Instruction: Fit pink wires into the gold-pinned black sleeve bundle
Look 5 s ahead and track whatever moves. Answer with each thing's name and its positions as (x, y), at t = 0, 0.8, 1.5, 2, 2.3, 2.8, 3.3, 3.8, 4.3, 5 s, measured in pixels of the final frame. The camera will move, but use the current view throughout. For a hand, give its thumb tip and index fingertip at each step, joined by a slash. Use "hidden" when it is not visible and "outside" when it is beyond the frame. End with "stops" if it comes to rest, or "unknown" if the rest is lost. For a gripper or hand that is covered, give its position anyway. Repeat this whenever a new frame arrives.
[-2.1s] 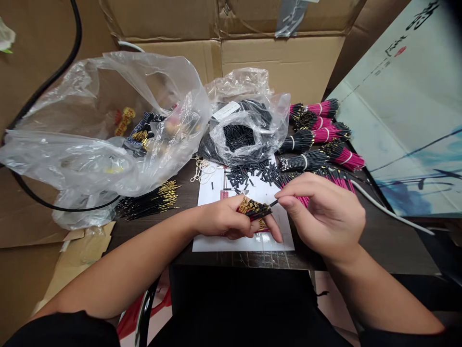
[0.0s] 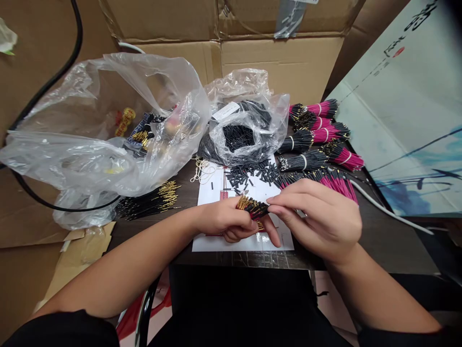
bundle of pink wires with gold pins and black sleeves: (251, 206) (247, 195) (246, 191) (249, 195) (249, 194) (247, 191) (250, 190) (249, 188) (248, 188) (250, 197)
left hand: (259, 232)/(273, 245) (246, 220)/(232, 215) (247, 217)/(234, 217) (248, 221)/(235, 221) (249, 220)/(236, 219) (248, 216)/(252, 208) (247, 215)/(237, 210) (249, 212)/(242, 207) (248, 212)/(242, 206) (252, 221)/(247, 218)
right hand: (273, 211)/(269, 204) (269, 210)/(261, 185) (267, 204)/(264, 189) (263, 203)/(269, 199) (263, 205)/(271, 204) (266, 208)/(262, 202) (260, 213)/(256, 207) (263, 208)/(260, 207) (266, 203)/(262, 202) (264, 208)/(269, 206)

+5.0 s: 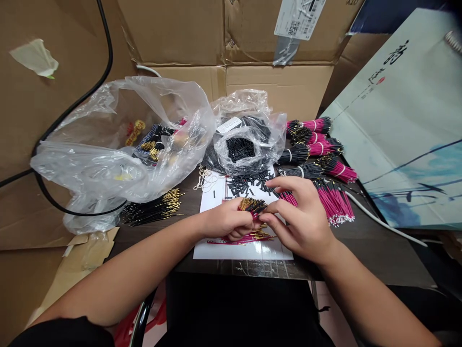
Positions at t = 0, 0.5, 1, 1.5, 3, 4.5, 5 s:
bundle of pink wires with gold pins and black sleeves: (252, 205) (254, 210) (248, 208) (246, 206) (237, 203) (251, 226) (249, 219)
left hand: (253, 229)/(249, 225) (272, 218)/(254, 231) (255, 215)/(243, 218) (255, 213)/(243, 218) (256, 208)/(236, 213) (263, 219)/(256, 212) (263, 222)/(259, 214)
right hand: (265, 216)/(269, 215) (273, 211)/(276, 198) (262, 222)/(255, 200) (261, 224)/(252, 205) (260, 180)/(260, 183) (282, 229)/(271, 221) (274, 229)/(265, 224)

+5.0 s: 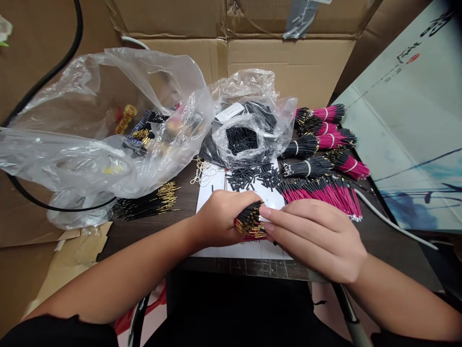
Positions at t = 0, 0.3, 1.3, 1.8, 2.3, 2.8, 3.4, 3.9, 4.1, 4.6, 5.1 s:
bundle of pink wires with gold pins and black sleeves: (249, 220) (248, 215) (253, 215) (251, 215) (253, 208) (253, 203) (255, 204) (254, 205) (255, 204) (254, 206) (251, 200)
left hand: (265, 225)/(259, 214) (267, 223)/(259, 230) (260, 219)/(256, 223) (252, 217)/(256, 222) (262, 232)/(274, 243) (255, 231)/(276, 232) (252, 231)/(264, 233) (253, 231)/(269, 231) (253, 231)/(267, 231) (252, 231)/(238, 225) (251, 227)/(240, 217)
right hand: (276, 233)/(267, 229) (280, 231)/(271, 225) (280, 218)/(270, 212) (275, 220)/(260, 212) (288, 203)/(280, 189) (290, 206)/(277, 203) (281, 209)/(295, 181) (280, 208)/(290, 176) (280, 206)/(293, 173) (275, 212)/(270, 204) (259, 216)/(261, 183)

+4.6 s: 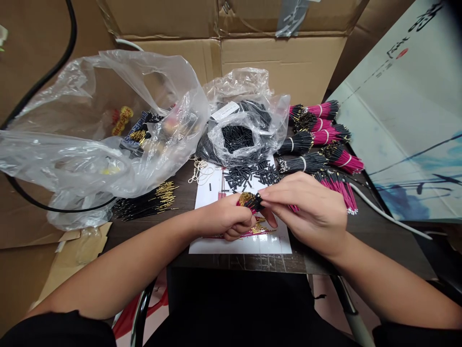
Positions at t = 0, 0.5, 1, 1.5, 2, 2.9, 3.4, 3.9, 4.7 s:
bundle of pink wires with gold pins and black sleeves: (249, 201) (246, 195) (245, 200) (241, 191) (243, 188) (241, 189) (246, 189) stops
left hand: (248, 226)/(235, 221) (247, 221)/(236, 212) (242, 177)/(237, 217) (230, 163)/(237, 213) (258, 192)/(240, 212) (229, 165)/(245, 209) (237, 169)/(253, 199) (232, 168)/(256, 191) (237, 170)/(255, 197)
right hand: (270, 207)/(264, 199) (254, 211)/(255, 178) (252, 207)/(253, 186) (262, 199)/(254, 196) (267, 197)/(262, 195) (253, 204)/(253, 187) (248, 216)/(246, 213) (251, 213)/(242, 206) (253, 209)/(250, 206)

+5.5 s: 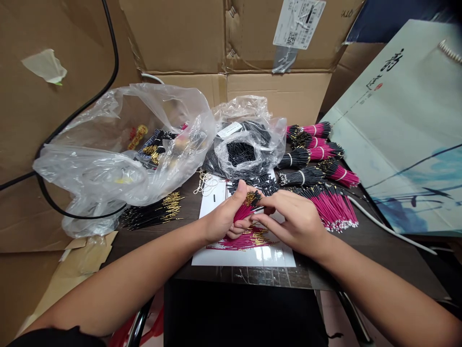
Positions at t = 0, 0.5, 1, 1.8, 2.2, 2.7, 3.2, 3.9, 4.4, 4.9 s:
bundle of pink wires with gold pins and black sleeves: (250, 200) (250, 200) (251, 201) (252, 206) (243, 208) (239, 206) (241, 201) (235, 190) (236, 196) (235, 199)
left hand: (241, 179)/(262, 205) (239, 179)/(252, 215) (237, 183)/(256, 216) (278, 242)/(249, 228) (265, 213)/(237, 218) (258, 203)/(240, 215) (250, 201)/(238, 212) (246, 188)/(230, 200) (248, 192)/(231, 202) (248, 193)/(230, 205)
right hand: (258, 219)/(259, 208) (257, 215)/(259, 198) (258, 213)/(258, 195) (266, 215)/(266, 193) (267, 186)/(265, 183) (264, 182)/(263, 184) (263, 221)/(251, 209) (266, 199)/(261, 193) (258, 205)/(253, 201) (232, 262)/(235, 262)

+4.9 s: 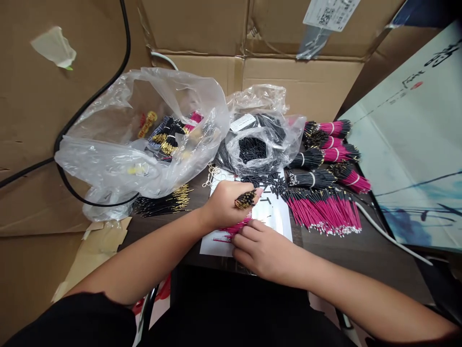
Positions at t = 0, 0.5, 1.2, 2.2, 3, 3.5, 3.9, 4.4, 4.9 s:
bundle of pink wires with gold pins and black sleeves: (245, 200) (237, 199) (250, 205) (247, 199) (252, 204) (252, 207) (251, 208) (252, 207) (253, 202)
left hand: (259, 195)/(240, 206) (258, 193)/(237, 207) (273, 218)/(252, 224) (273, 205)/(247, 222) (279, 217)/(261, 235) (281, 222)/(264, 239) (280, 221)/(251, 233) (276, 216)/(250, 233) (268, 223)/(274, 215)
right hand: (238, 255)/(240, 255) (273, 203)/(272, 201) (267, 225)/(270, 201) (252, 230)/(274, 216) (252, 228)/(263, 226) (256, 229)/(263, 227) (253, 231)/(260, 208) (251, 233)/(264, 204) (264, 233)/(268, 199)

